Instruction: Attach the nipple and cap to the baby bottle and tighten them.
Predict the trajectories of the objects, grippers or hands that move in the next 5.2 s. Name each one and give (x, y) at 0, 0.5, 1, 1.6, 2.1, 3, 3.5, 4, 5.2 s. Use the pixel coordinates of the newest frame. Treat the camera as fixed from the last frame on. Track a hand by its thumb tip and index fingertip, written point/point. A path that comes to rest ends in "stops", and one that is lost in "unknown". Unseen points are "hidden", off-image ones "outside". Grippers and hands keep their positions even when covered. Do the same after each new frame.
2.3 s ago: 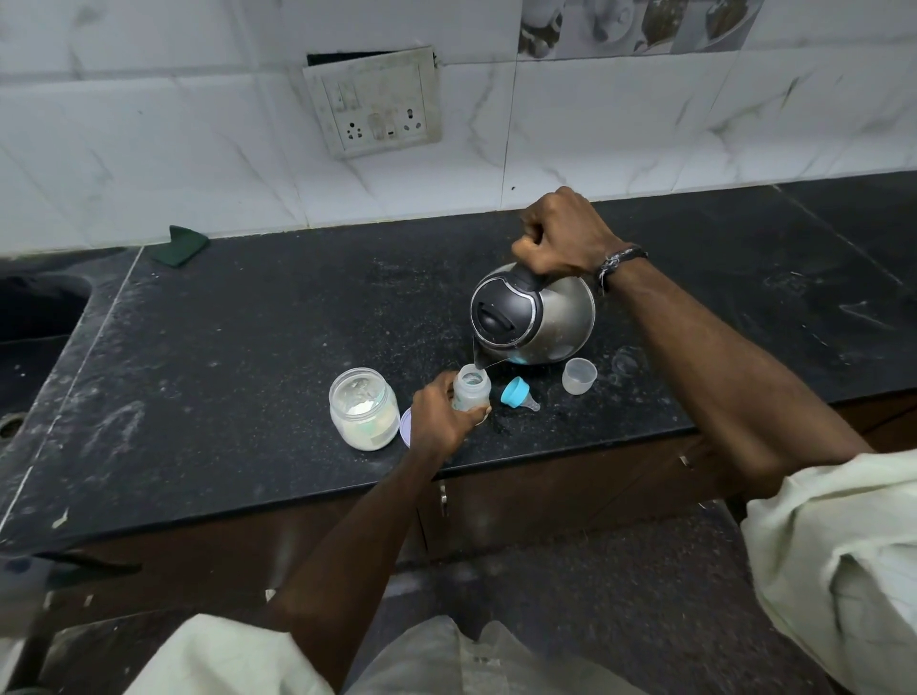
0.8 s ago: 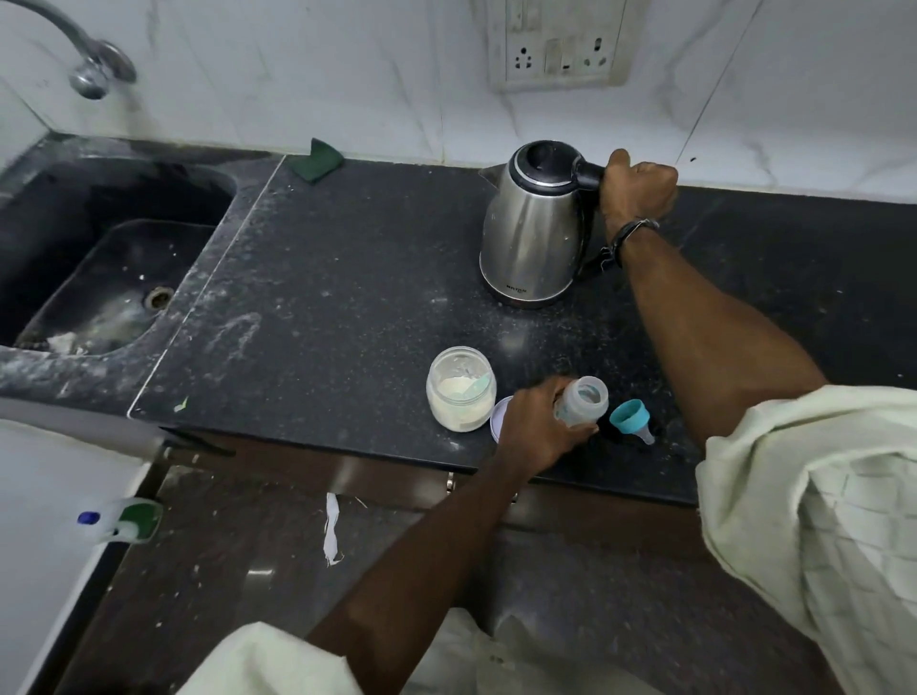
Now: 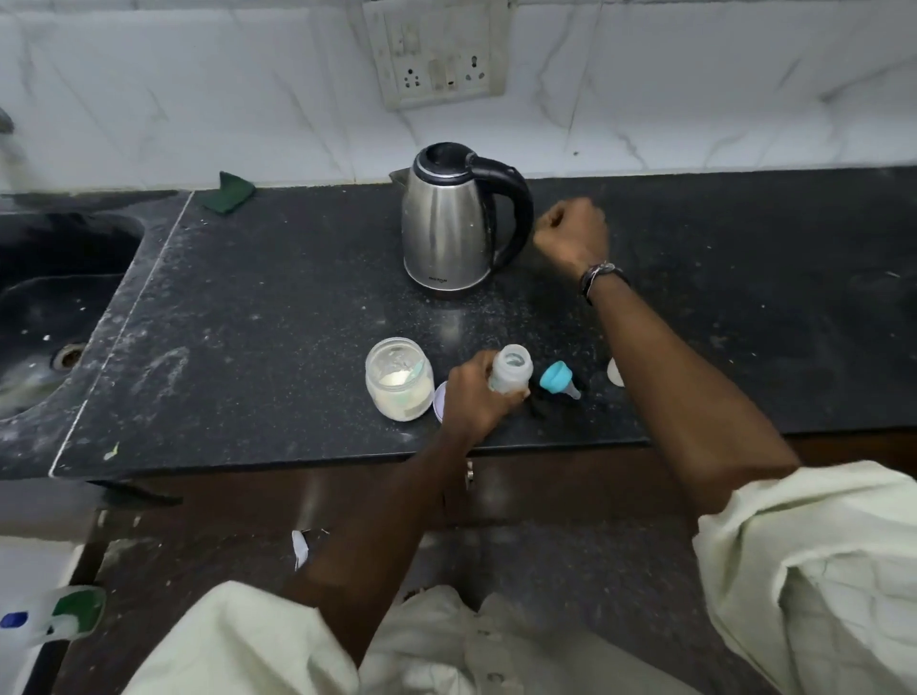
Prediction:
bottle nipple with blue ring: (559, 380) (555, 379) (553, 348) (509, 353) (505, 348) (508, 365) (505, 352) stops
right hand: (548, 228)/(541, 233) (549, 395)/(564, 356) (539, 365)/(560, 340) (519, 369)/(506, 335) (493, 359)/(520, 337) (476, 340)/(541, 350) (492, 351)/(521, 336) (507, 366)/(511, 338) (484, 357)/(522, 353)

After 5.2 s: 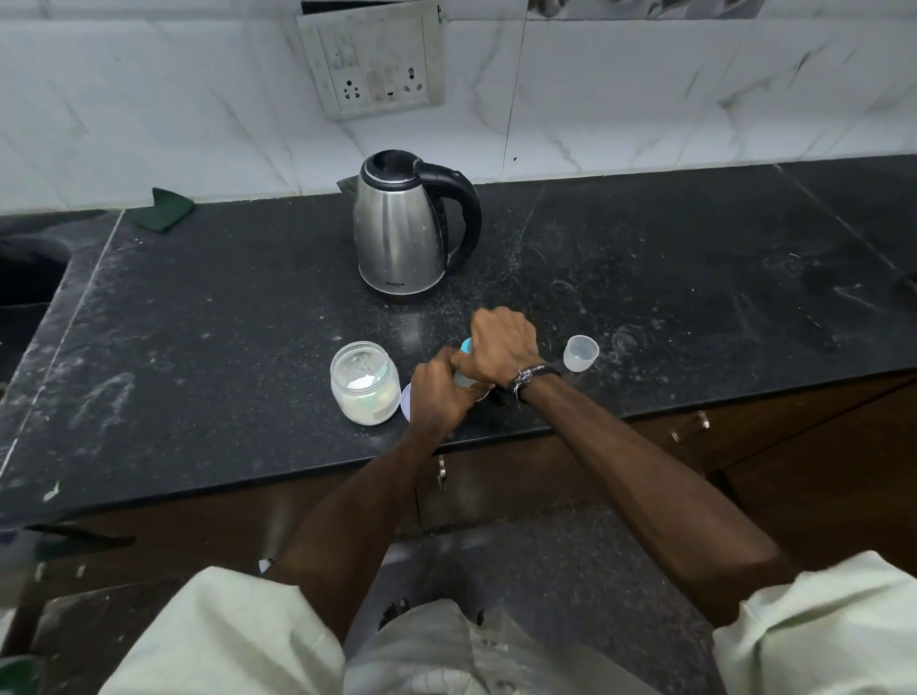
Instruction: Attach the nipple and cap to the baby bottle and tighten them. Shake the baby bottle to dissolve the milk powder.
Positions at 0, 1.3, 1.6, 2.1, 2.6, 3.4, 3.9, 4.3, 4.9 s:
clear plastic bottle cap: (580, 354) hidden hidden (518, 311) (474, 337) (464, 349) (465, 344) (468, 340) (473, 341)
left hand: (491, 382)/(463, 366) (492, 388)/(460, 357) (493, 388)/(460, 359) (492, 390)/(460, 361) (493, 388)/(460, 364) (493, 384)/(462, 359) (493, 384)/(465, 366) (492, 385)/(462, 368) (434, 342)/(426, 292)
right hand: (449, 354)/(485, 346) (554, 361)/(581, 331) (568, 361)/(574, 347) (506, 328)/(523, 290) (484, 353)/(460, 324) (474, 352)/(467, 327) (455, 359)/(474, 335) (458, 359)/(477, 331) (462, 382)/(484, 345)

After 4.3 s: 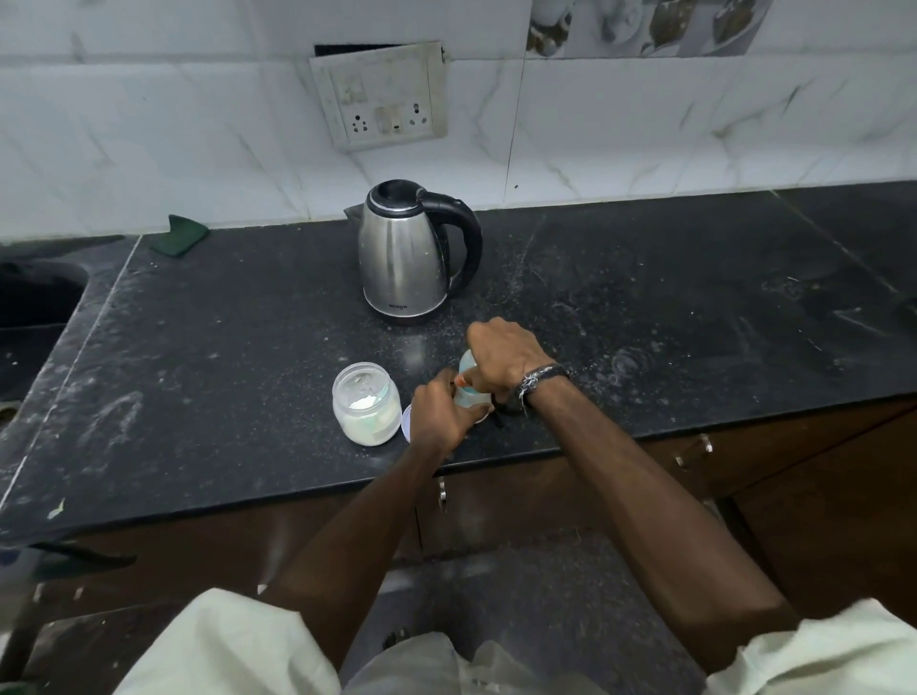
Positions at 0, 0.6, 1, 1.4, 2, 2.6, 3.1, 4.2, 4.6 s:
clear baby bottle: (471, 397) (470, 404) (466, 400) (469, 350) (472, 313) (448, 363) (461, 367) (463, 328) (462, 342)
bottle nipple with blue ring: (466, 377) (472, 379) (472, 378) (502, 321) (514, 285) (463, 314) (467, 316) (500, 292) (489, 295)
clear plastic bottle cap: (467, 363) (473, 362) (473, 359) (519, 303) (529, 275) (470, 286) (468, 290) (518, 274) (500, 274)
left hand: (491, 407)/(463, 390) (434, 364)/(427, 316) (256, 389)/(247, 356) (298, 435)/(297, 416) (309, 432)/(299, 412) stops
right hand: (458, 381)/(476, 353) (461, 404)/(484, 367) (459, 410)/(476, 365) (466, 333)/(484, 335) (477, 296)/(472, 305) (445, 335)/(450, 324) (447, 335)/(456, 325) (462, 315)/(468, 316) (455, 324)/(463, 322)

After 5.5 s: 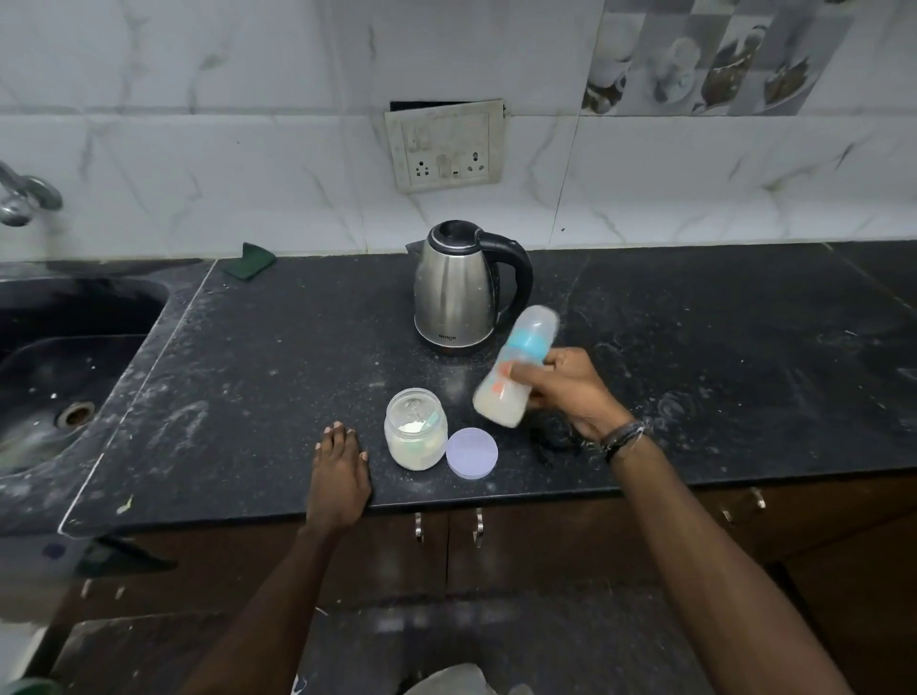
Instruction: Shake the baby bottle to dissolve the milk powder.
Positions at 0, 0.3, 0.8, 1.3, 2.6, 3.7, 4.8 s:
clear baby bottle: (507, 390) (513, 379) (514, 385) (510, 397) (513, 375) (527, 380) (525, 394)
bottle nipple with blue ring: (529, 342) (539, 338) (529, 339) (515, 350) (538, 333) (551, 336) (537, 348)
clear plastic bottle cap: (539, 321) (552, 316) (537, 316) (516, 325) (550, 311) (560, 317) (543, 325)
right hand: (496, 378)/(510, 368) (501, 369)/(516, 362) (501, 372)/(515, 363) (495, 372)/(508, 363) (502, 361)/(516, 356) (535, 346)/(526, 357) (511, 368)/(525, 364)

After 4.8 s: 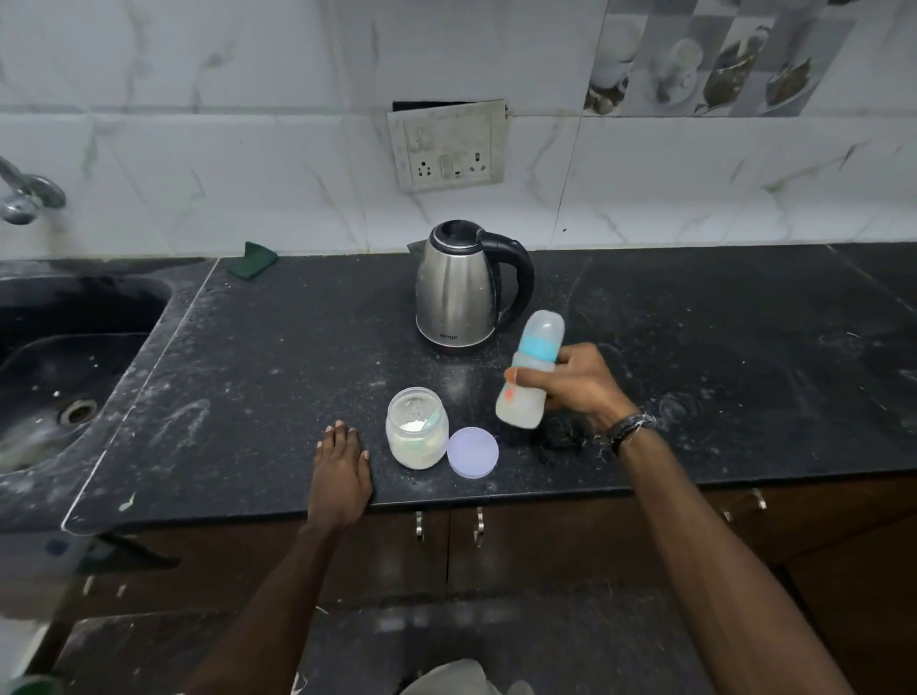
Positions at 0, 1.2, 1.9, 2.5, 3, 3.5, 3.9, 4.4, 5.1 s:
clear baby bottle: (526, 394) (519, 391) (518, 391) (522, 380) (520, 374) (523, 372) (520, 400) (516, 396) (521, 403)
bottle nipple with blue ring: (539, 348) (541, 346) (529, 341) (548, 337) (551, 334) (557, 337) (536, 355) (542, 355) (532, 356)
clear plastic bottle cap: (545, 325) (551, 328) (533, 319) (558, 318) (564, 317) (572, 319) (543, 332) (554, 336) (537, 335)
right hand: (513, 368)/(526, 364) (516, 365)/(521, 368) (509, 362)/(534, 312) (522, 358)/(551, 323) (522, 359)/(548, 331) (523, 366)/(532, 356) (517, 373)/(525, 365) stops

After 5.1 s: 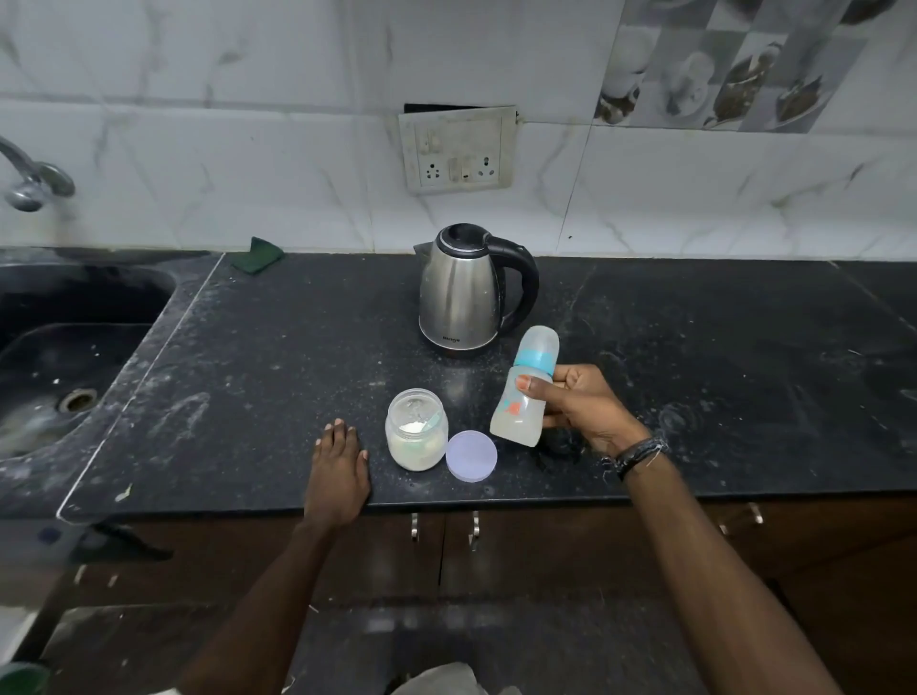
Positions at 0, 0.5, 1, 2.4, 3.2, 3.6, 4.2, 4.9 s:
clear baby bottle: (521, 408) (518, 407) (514, 404) (529, 374) (519, 408) (516, 378) (514, 403) (517, 412)
bottle nipple with blue ring: (534, 361) (531, 359) (528, 354) (560, 337) (525, 363) (547, 343) (525, 356) (523, 365)
clear plastic bottle cap: (540, 341) (536, 337) (534, 333) (575, 317) (529, 340) (562, 323) (530, 333) (527, 342)
right hand: (528, 367)/(523, 371) (523, 370)/(520, 368) (519, 366)/(518, 363) (529, 364)/(532, 353) (506, 383)/(516, 368) (511, 369)/(523, 359) (503, 381)/(516, 368) (500, 383)/(520, 384)

